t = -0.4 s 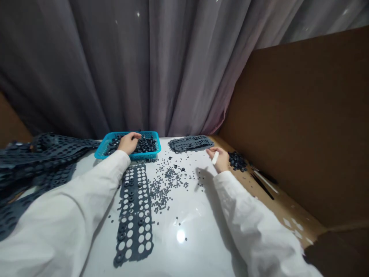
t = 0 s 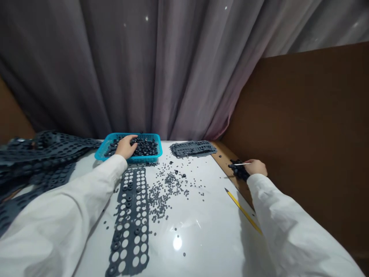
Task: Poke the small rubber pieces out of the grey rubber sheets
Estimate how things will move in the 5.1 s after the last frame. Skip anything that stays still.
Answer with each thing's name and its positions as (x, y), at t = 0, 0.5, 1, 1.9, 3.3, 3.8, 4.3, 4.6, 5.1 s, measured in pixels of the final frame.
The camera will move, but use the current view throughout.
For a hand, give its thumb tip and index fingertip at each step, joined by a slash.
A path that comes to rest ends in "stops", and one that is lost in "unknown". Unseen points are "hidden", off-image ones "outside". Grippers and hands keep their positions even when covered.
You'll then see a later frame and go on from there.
white craft knife: (241, 164) (196, 159) (157, 191) (155, 196) (155, 196) (163, 201) (190, 182) (240, 163) (221, 164)
grey rubber sheet with punched holes: (132, 215) (131, 218) (131, 219) (130, 218) (128, 223) stops
small dark rubber piece: hidden hidden hidden hidden (116, 176) (127, 190) (176, 169) hidden hidden
left hand: (137, 143)/(138, 137) (123, 206)/(129, 199) (127, 209)/(135, 205) (130, 197)/(130, 200) (121, 175)/(117, 180) (126, 190)/(130, 186) (136, 180)/(138, 176) (129, 169)/(131, 161) (145, 187)/(153, 172)
right hand: (245, 165)/(245, 165) (183, 155)/(176, 159) (143, 192)/(142, 201) (143, 194)/(143, 204) (142, 192)/(140, 201) (149, 184)/(146, 184) (180, 167)/(190, 167) (238, 160)/(247, 159) (207, 155)/(217, 156)

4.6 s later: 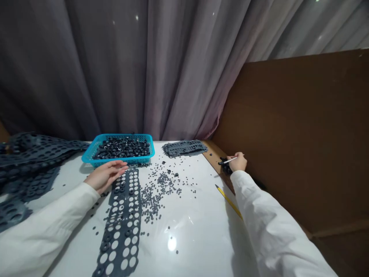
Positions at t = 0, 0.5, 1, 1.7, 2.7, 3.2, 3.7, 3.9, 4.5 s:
white craft knife: (229, 161) (211, 162) (154, 215) (148, 213) (153, 213) stops
small dark rubber piece: hidden (138, 184) (125, 207) (121, 204) (128, 204) stops
left hand: (120, 171)/(122, 163) (137, 188)/(146, 172) (127, 211)/(136, 180) (128, 202)/(120, 173) (132, 208)/(135, 201) (131, 208)/(130, 206) (132, 208)/(131, 207) (130, 204)/(133, 208) (130, 205)/(135, 206)
right hand: (227, 157)/(235, 157) (198, 154)/(207, 154) (130, 211)/(145, 204) (131, 207)/(143, 206) (134, 205)/(149, 199) (133, 206)/(149, 198) (132, 206)/(149, 200) stops

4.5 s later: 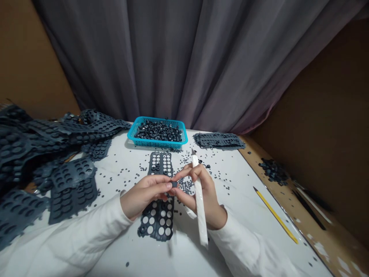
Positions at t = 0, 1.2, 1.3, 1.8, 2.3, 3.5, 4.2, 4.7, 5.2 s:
white craft knife: (199, 200) (196, 165) (182, 161) (176, 164) (179, 164) (180, 169) (181, 166) (180, 165) (185, 166)
grey rubber sheet with punched holes: (159, 200) (159, 200) (159, 200) (159, 195) (159, 195) (159, 193) (158, 193) (159, 193) (158, 188)
left hand: (175, 185)/(177, 187) (152, 172)/(156, 169) (152, 172)/(156, 169) (157, 170)/(161, 167) (158, 170)/(162, 170) (158, 164)/(159, 164) (160, 164)/(158, 163) (160, 165)/(160, 166) (156, 153)/(153, 154)
right hand: (176, 188)/(195, 185) (184, 157)/(175, 159) (176, 157)/(167, 162) (173, 161)/(168, 167) (172, 161)/(167, 168) (169, 164)/(166, 172) (171, 161)/(166, 166) (170, 161)/(166, 167) unknown

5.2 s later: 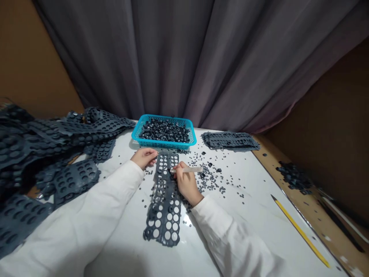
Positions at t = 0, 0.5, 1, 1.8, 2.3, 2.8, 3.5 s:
white craft knife: (194, 171) (200, 173) (206, 173) (216, 167) (200, 135) (185, 171) (189, 157)
small dark rubber piece: hidden (164, 154) (176, 165) (185, 161) (186, 128) hidden hidden
left hand: (162, 154)/(159, 156) (164, 154)/(166, 152) (175, 164)/(177, 159) (166, 170)/(166, 167) (162, 167)/(155, 171) (163, 173)/(167, 167) (155, 214)/(154, 216)

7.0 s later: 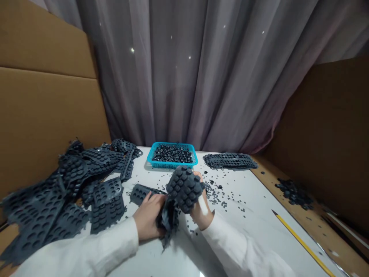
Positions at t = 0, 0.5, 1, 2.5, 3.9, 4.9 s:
white craft knife: (202, 202) (221, 194) (240, 187) (249, 195) (220, 245) (182, 180)
grey studded rubber sheet: (184, 189) (200, 193) (219, 197) (220, 196) (191, 226) (165, 210)
bunch of grey studded rubber sheets: (155, 202) (117, 155) (122, 163) stops
left hand: (162, 230)/(168, 199) (116, 152)/(111, 153) (153, 146)/(151, 140) (184, 170)/(188, 171) (184, 169)/(184, 159) (150, 222)/(155, 227)

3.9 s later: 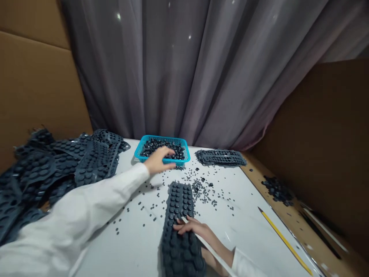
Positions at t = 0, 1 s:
white craft knife: (210, 250) (173, 179)
grey studded rubber sheet: (180, 229) (152, 215)
left hand: (175, 166)/(176, 155) (133, 235)/(139, 238)
right hand: (183, 244)/(178, 233) (169, 176)/(173, 172)

